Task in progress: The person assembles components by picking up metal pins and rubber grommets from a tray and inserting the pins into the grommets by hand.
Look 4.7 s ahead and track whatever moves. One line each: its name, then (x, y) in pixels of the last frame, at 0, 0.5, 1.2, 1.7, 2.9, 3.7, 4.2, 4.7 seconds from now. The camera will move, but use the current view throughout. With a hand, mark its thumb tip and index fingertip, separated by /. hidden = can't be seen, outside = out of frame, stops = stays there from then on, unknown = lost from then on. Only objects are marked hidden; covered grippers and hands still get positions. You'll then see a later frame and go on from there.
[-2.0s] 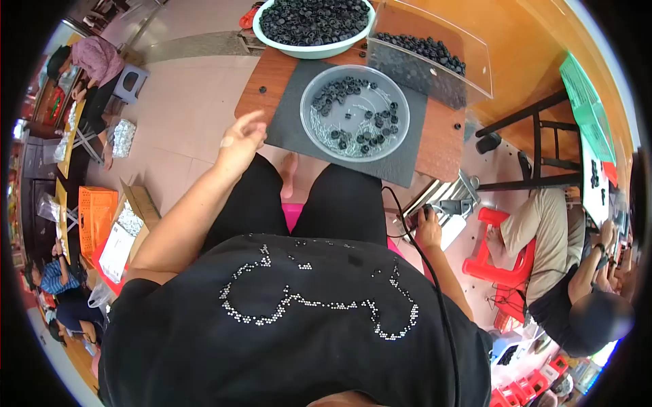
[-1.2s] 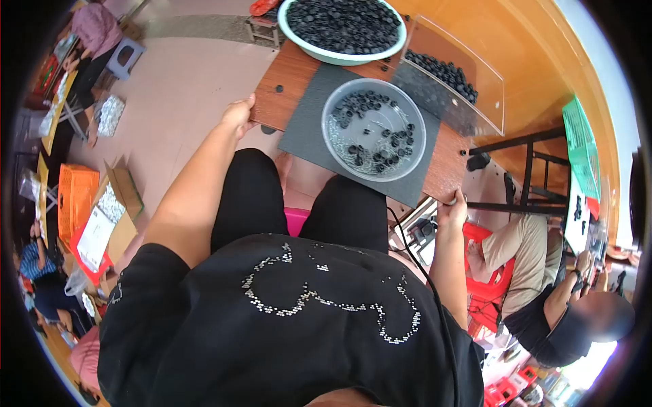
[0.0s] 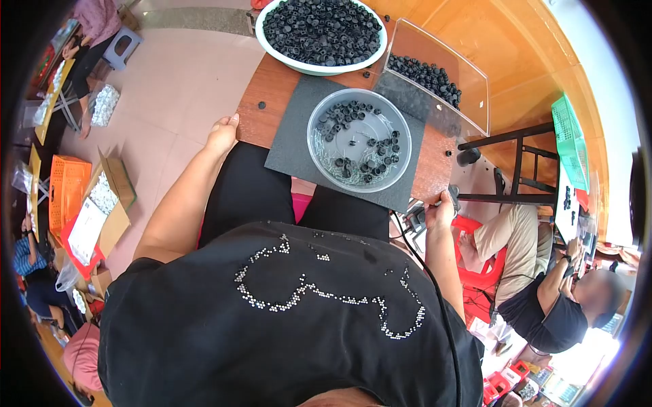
black rubber grommet: hidden hidden hidden hidden (357, 168) hidden hidden (354, 196)
left hand: (235, 113)/(239, 118) (238, 110)/(242, 115) (239, 105)/(242, 109) (241, 105)/(245, 110) (245, 153)/(250, 144) (333, 183)/(340, 182) (349, 191)/(359, 192) (350, 192)/(352, 189)
right hand: (445, 190)/(442, 185) (444, 193)/(440, 185) (441, 190)/(438, 182) (441, 190)/(436, 181) (358, 160)/(363, 153) (338, 197)/(339, 193) (346, 213)/(351, 209) (352, 202)/(357, 197)

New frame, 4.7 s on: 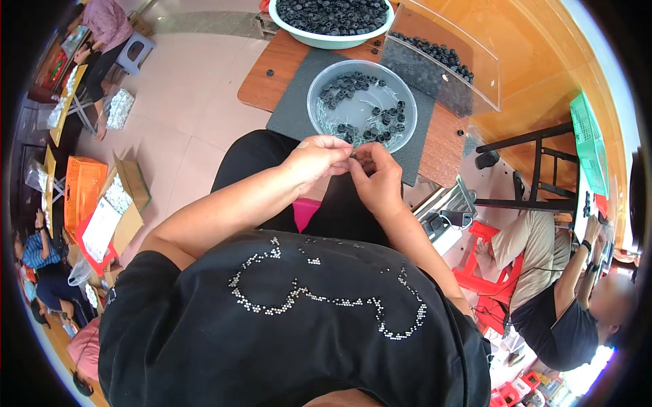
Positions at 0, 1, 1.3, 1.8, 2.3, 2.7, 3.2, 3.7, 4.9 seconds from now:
black rubber grommet: (354, 155) (376, 146) (385, 139) (374, 145) (365, 150) stops
black rubber grommet: hidden hidden (356, 95) (350, 141) (349, 146) (355, 147) (351, 147) (353, 147) (357, 145)
left hand: (349, 149)/(352, 148) (341, 102)/(341, 93) (358, 102)/(354, 96) (351, 147)/(357, 137) (346, 138)/(355, 139) (349, 140)/(359, 144) (343, 140)/(356, 142) (345, 140)/(359, 141) (353, 147)/(363, 140)
right hand: (352, 161)/(357, 154) (376, 150)/(378, 144) (385, 146)/(388, 140) (373, 153)/(376, 143) (364, 155)/(367, 147) (362, 157)/(365, 149) (359, 157)/(364, 149) (362, 157)/(367, 149) (365, 157)/(368, 153)

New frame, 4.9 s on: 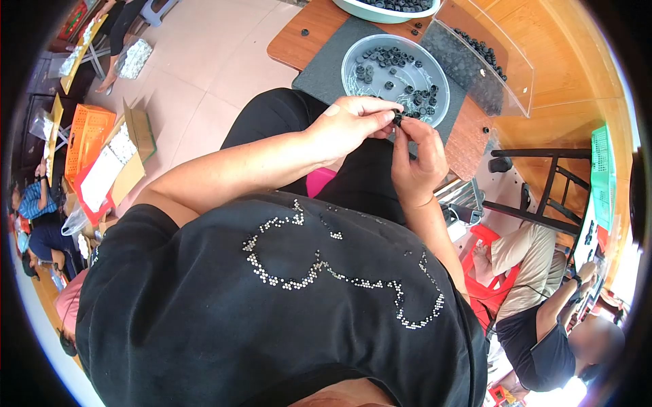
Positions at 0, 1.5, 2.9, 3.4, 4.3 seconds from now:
black rubber grommet: (398, 121) (382, 130) hidden hidden hidden
black rubber grommet: (395, 115) (381, 125) hidden hidden hidden
black rubber grommet: (485, 129) (485, 129) (485, 129) (431, 121) (329, 117)
left hand: (391, 116)/(401, 111) (373, 130)/(388, 132) (345, 119)/(362, 107) (359, 122)/(372, 117) (328, 94)/(339, 97)
right hand: (401, 129)/(407, 124) (379, 137)/(382, 118) (507, 109)/(502, 113) (467, 124)/(468, 120) (385, 110)/(388, 109)

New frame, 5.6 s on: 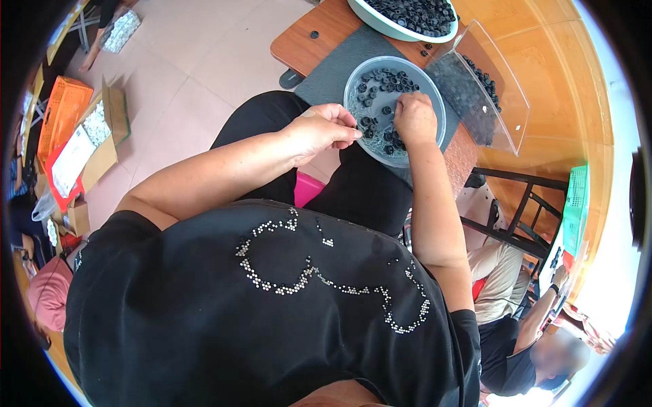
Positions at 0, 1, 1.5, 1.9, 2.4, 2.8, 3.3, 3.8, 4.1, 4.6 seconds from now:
black rubber grommet: hidden (348, 129) (335, 120) (333, 122) (355, 137) (362, 149) (368, 155) (363, 160) (363, 161) (369, 170)
black rubber grommet: hidden hidden hidden hidden (393, 144) (402, 161) (410, 179) (404, 176) stops
small metal pin: (363, 134) (378, 128) (362, 116) (360, 116) (388, 133) (401, 158) (408, 177) (403, 179) hidden hidden
left hand: (359, 133)/(355, 127) (374, 125)/(374, 124) (358, 113)/(359, 114) (355, 115)/(356, 114) (382, 129)/(384, 133) (395, 155)/(398, 156) (403, 171)/(405, 170) (398, 175)/(398, 181) (393, 165)/(396, 174) (394, 167)/(406, 172)
right hand: (399, 105)/(402, 102) (416, 127)/(415, 121) (397, 118)/(395, 113) (384, 116)/(384, 114) (401, 147)/(401, 131) (416, 162)/(416, 149) (418, 181)/(418, 177) (405, 183)/(406, 181) (401, 185)/(411, 172) (395, 178)/(405, 170)

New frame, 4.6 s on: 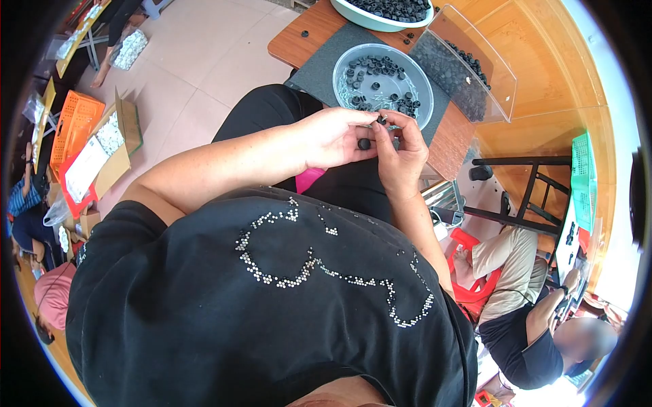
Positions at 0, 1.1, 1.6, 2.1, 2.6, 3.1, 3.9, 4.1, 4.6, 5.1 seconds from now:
black rubber grommet: (364, 143) hidden (376, 113) (380, 117) (382, 116) (383, 117) (381, 115) stops
left hand: (374, 114)/(387, 119) (371, 119)/(381, 111) (366, 107)/(380, 105) (370, 111)/(383, 110) (374, 113)/(386, 107) (374, 111)/(386, 108) (372, 111)/(384, 107) stops

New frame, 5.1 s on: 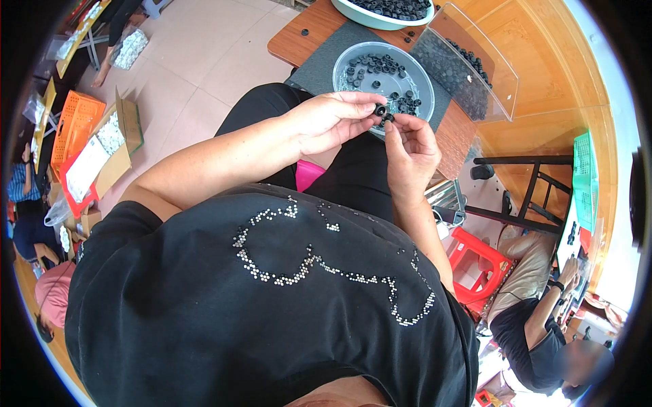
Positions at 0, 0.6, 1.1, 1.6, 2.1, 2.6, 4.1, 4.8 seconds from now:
black rubber grommet: (379, 110) (381, 112) (381, 113) (377, 118) (385, 114) (386, 112) (367, 121) hidden
black rubber grommet: (388, 118) (386, 117) (383, 116) (378, 120) (387, 116) (388, 115) (370, 124) hidden
left hand: (368, 104)/(383, 102) (373, 109)/(385, 105) (376, 122)/(391, 110) (375, 124)/(387, 112) (378, 120)/(397, 107) (376, 119)/(393, 105) (362, 126)/(378, 115) (323, 113)/(342, 89)
right hand: (389, 125)/(397, 117) (385, 125)/(391, 118) (383, 125)/(391, 118) (376, 128)/(383, 117) (387, 123)/(395, 114) (386, 123)/(393, 121) (368, 127)/(372, 121) (394, 107)/(403, 102)

